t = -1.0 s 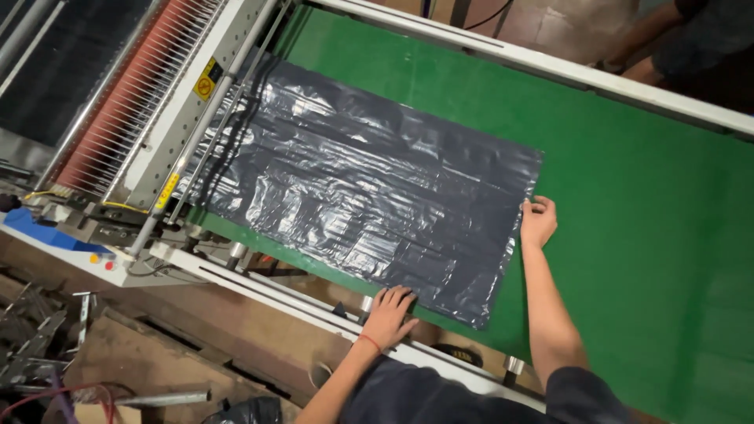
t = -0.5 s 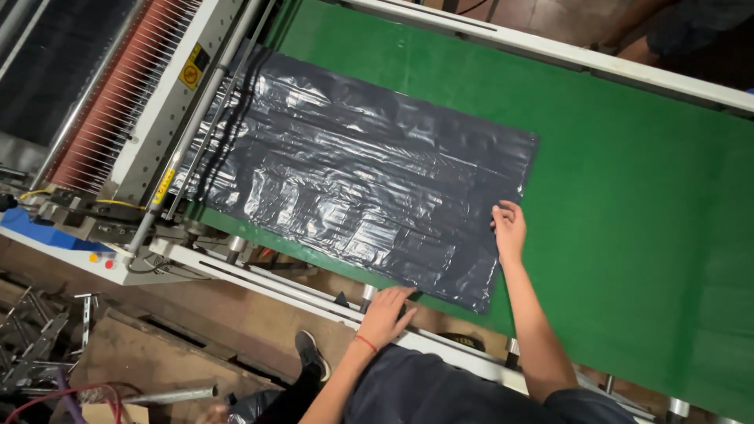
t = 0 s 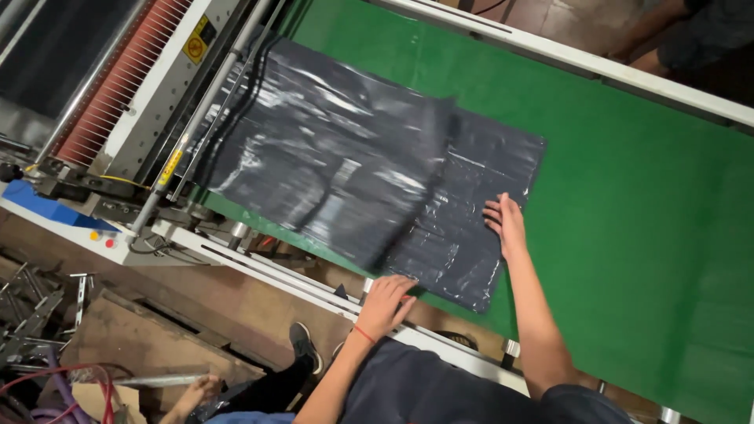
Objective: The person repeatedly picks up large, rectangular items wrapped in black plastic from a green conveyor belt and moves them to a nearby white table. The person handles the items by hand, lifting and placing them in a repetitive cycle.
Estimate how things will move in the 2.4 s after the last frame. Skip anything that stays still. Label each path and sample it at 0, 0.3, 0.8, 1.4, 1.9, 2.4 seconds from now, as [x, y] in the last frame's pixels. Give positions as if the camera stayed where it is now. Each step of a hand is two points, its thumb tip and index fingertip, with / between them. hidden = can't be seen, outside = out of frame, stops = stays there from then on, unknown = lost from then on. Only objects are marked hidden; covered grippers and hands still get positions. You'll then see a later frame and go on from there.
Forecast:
black plastic bag: [289, 144] [367, 173] [370, 175] [365, 179] [367, 183] hidden
left hand: [417, 301]/[416, 283] [429, 317]/[427, 295] [426, 311]/[422, 282] [427, 304]/[420, 282] [419, 282]/[421, 272] [429, 240]/[431, 209]
right hand: [506, 193]/[498, 196] [566, 182]/[532, 186] [527, 168]/[539, 170] [504, 177]/[516, 166] [510, 212]/[490, 204] [468, 240]/[462, 217]

